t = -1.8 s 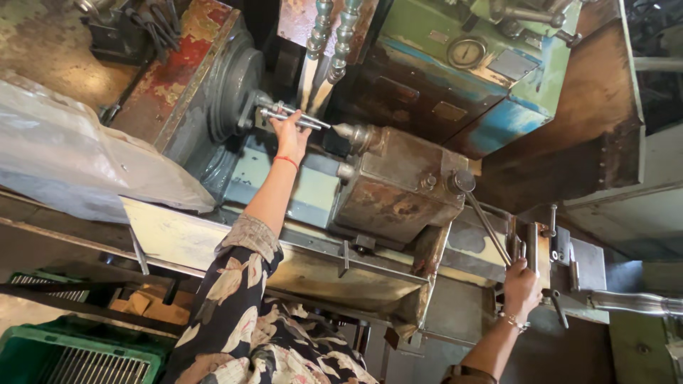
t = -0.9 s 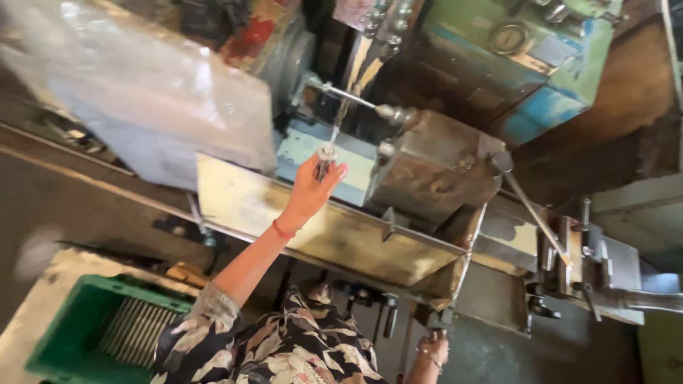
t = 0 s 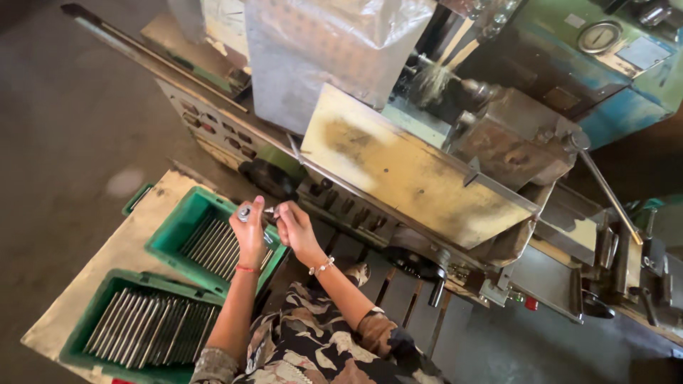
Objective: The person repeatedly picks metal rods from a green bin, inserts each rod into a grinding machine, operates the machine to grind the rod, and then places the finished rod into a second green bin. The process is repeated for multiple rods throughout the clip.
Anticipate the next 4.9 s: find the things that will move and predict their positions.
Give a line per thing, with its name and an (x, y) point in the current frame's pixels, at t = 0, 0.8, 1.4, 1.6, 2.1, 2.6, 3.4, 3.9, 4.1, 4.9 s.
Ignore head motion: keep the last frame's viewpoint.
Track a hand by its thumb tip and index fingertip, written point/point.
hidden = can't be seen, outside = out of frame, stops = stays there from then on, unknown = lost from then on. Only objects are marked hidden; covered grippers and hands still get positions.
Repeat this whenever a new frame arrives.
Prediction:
steel rod: (254, 225) (235, 245) (244, 260) (247, 262) (246, 274) stops
steel rod: hidden hidden hidden hidden hidden hidden (284, 235) (320, 240) (321, 261) (318, 256)
ring-shaped metal drive clamp: (251, 213) (236, 221) (321, 216) (340, 235) (333, 256) (346, 266) (325, 237) (326, 237) (326, 258) (323, 252)
left hand: (261, 199)/(258, 219) (246, 206)/(248, 224) (248, 275)/(251, 268) (249, 268)/(252, 268) (216, 297)/(210, 310) (212, 296)/(209, 307) (288, 234)/(289, 242) (326, 245)/(326, 229) (328, 274)/(328, 252) (341, 260)/(333, 259)
right hand: (282, 207)/(276, 219) (255, 216)/(255, 214) (344, 226)/(339, 221) (360, 246)/(356, 242) (354, 267)/(350, 261) (365, 275)/(360, 271) (344, 246)/(339, 241) (349, 251)/(343, 245) (347, 256)/(338, 265) (341, 268)/(346, 263)

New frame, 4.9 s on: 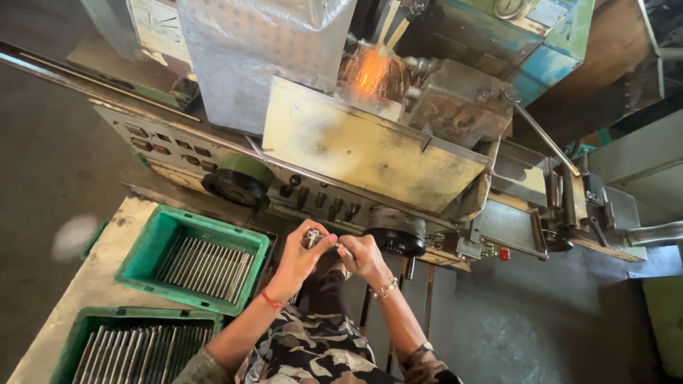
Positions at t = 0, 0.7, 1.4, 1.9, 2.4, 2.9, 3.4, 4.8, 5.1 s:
steel rod: hidden hidden hidden hidden hidden hidden (393, 46) (396, 50) (378, 48)
steel rod: (311, 241) (308, 252) (320, 244) (337, 255) (326, 268) (331, 224) (407, 139) (378, 62) (377, 57)
ring-shaped metal drive clamp: (315, 237) (320, 218) (325, 238) (344, 249) (347, 238) (352, 197) (438, 120) (361, 55) (358, 52)
ring-shaped metal drive clamp: hidden hidden hidden hidden hidden hidden (375, 36) (382, 40) (360, 40)
left hand: (334, 239)/(326, 241) (337, 219)/(331, 221) (346, 241)/(337, 239) (363, 254)/(353, 254) (359, 242)/(353, 244) (370, 198)/(359, 204) (450, 108)/(439, 119) (388, 49)/(371, 48) (376, 46)/(357, 44)
right hand: (335, 248)/(339, 243) (386, 241)/(381, 249) (344, 253)/(353, 245) (364, 269)/(365, 261) (358, 275)/(355, 278) (367, 217)/(362, 234) (444, 142)/(452, 152) (574, 158)/(570, 171) (574, 156)/(569, 173)

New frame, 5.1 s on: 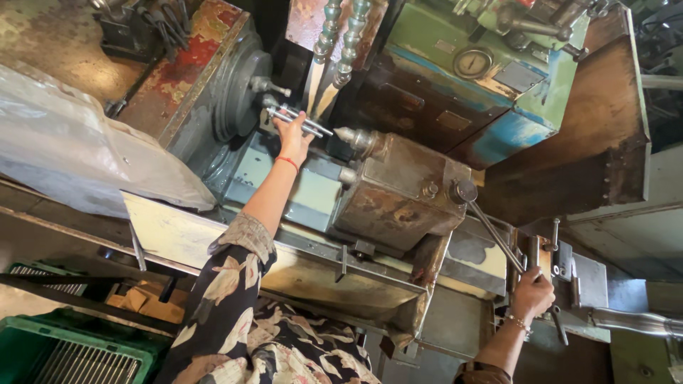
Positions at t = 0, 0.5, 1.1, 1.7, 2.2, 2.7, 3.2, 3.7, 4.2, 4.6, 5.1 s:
steel rod: (296, 123) (297, 121) (280, 181) (94, 345) outside outside outside outside outside stops
ring-shaped metal drive clamp: (271, 111) (272, 113) (279, 167) (98, 337) outside outside outside outside outside outside outside
left hand: (305, 105)/(285, 98) (306, 102)/(285, 95) (307, 167)/(294, 181) (141, 304)/(129, 323) (89, 349)/(82, 377) (72, 361)/outside (118, 365)/(111, 370) outside outside outside outside
right hand: (541, 255)/(534, 269) (531, 266)/(534, 269) (420, 349)/(412, 348) (222, 307)/(208, 313) (115, 351)/(116, 365) (94, 365)/(89, 368) (122, 354)/(119, 345) (251, 371)/(249, 363) (251, 379)/(249, 372) outside/(259, 381) (249, 381)/(249, 372)

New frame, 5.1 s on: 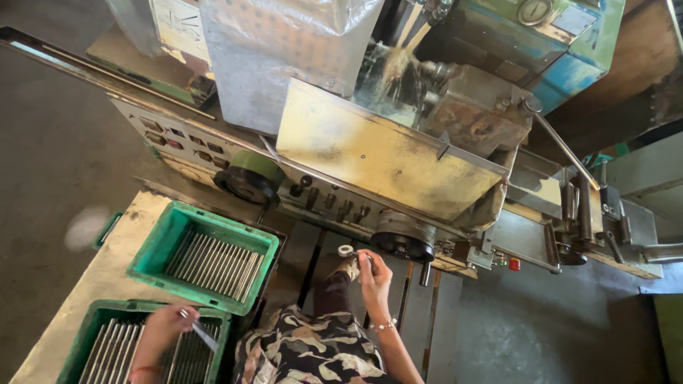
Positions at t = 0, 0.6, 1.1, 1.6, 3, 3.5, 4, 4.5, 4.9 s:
steel rod: (200, 331) (319, 235) (331, 259) (312, 259) (329, 273) (322, 280) (286, 256) (359, 144) (396, 94)
ring-shaped metal drive clamp: (348, 252) (331, 228) (334, 256) (331, 227) (348, 244) (338, 250) (304, 225) (380, 119) (383, 69)
left hand: (203, 309)/(204, 305) (321, 241)/(319, 226) (338, 268)/(335, 250) (342, 232)/(336, 235) (364, 251)/(358, 253) (351, 255)/(348, 257) (316, 226)/(310, 231) (392, 125)/(388, 128) (404, 51)/(386, 56)
right hand: (362, 255)/(359, 252) (352, 234)/(344, 231) (345, 244)/(352, 267) (343, 241)/(350, 236) (363, 277)/(363, 287) (350, 287)/(355, 300) (347, 245)/(353, 257) (543, 160)/(534, 170) (586, 164)/(590, 181)

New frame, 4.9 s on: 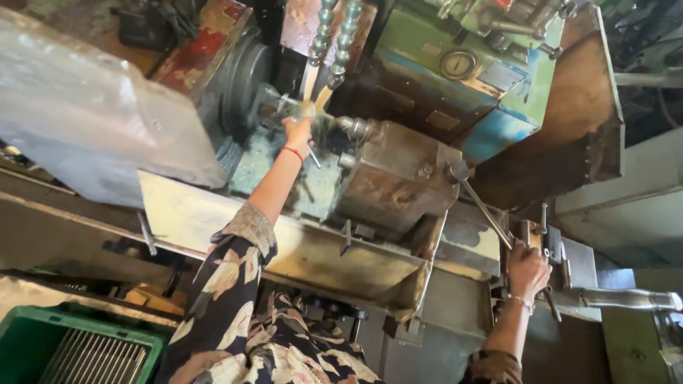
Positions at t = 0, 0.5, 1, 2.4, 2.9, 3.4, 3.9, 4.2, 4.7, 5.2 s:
steel rod: (312, 113) (308, 110) (306, 122) (298, 116) (297, 115) (298, 115) (296, 115) (305, 121) (205, 234) (102, 320)
steel rod: (309, 150) (305, 145) (311, 139) (307, 113) stops
ring-shaped metal drive clamp: (283, 102) (286, 99) (287, 107) (276, 106) (276, 107) (274, 106) (273, 107) (290, 87) (200, 230) (89, 325)
ring-shaped metal drive clamp: (292, 122) hidden hidden (285, 104) (285, 104) (283, 102) stops
long metal tailstock lever: (487, 214) (486, 217) (484, 218) (486, 218) (486, 221) (489, 223) stops
left hand: (314, 103)/(296, 106) (308, 104)/(312, 106) (310, 108)/(302, 101) (296, 94)/(287, 92) (296, 93)/(287, 91) (294, 90)/(285, 91) (294, 88)/(286, 92) (308, 91)/(304, 98) (227, 227)/(217, 247) (121, 310)/(99, 315)
right hand: (519, 232)/(524, 248) (523, 235)/(517, 254) (520, 240)/(515, 254) (521, 241)/(515, 256) (522, 251)/(514, 263) (511, 259)/(515, 261) (511, 264)/(523, 266) (424, 334)/(409, 341) (409, 327)/(399, 336) (382, 318)/(378, 326)

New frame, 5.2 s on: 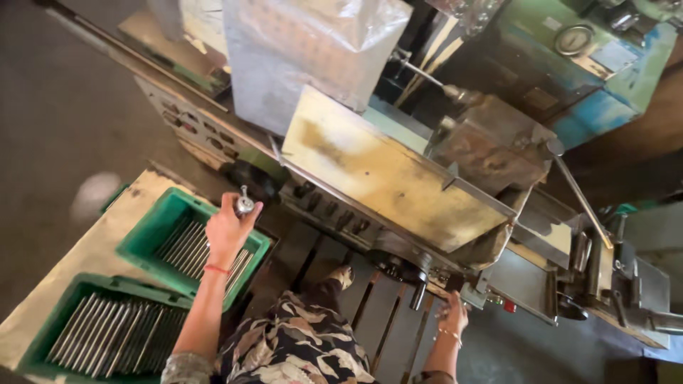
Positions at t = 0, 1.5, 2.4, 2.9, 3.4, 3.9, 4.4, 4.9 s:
steel rod: (243, 207) (221, 253) (236, 267) (232, 274) stops
steel rod: hidden hidden hidden (169, 333) (160, 332) (215, 287) (269, 248) (273, 243)
ring-shaped metal drive clamp: (244, 202) (216, 226) (348, 254) (336, 256) (337, 260) (295, 250) (280, 239) (282, 237)
left hand: (259, 202)/(241, 203) (227, 217)/(232, 230) (223, 283)/(227, 278) (186, 314)/(186, 303) (182, 320)/(178, 312) (230, 271)/(235, 272) (285, 245)/(281, 230) (295, 246)/(289, 243)
right hand: (452, 276)/(447, 282) (244, 220)/(237, 218) (370, 265)/(365, 263) (357, 264)/(353, 262) (357, 267)/(353, 266) (315, 253)/(314, 249) (307, 252)/(302, 246) (311, 250)/(307, 261)

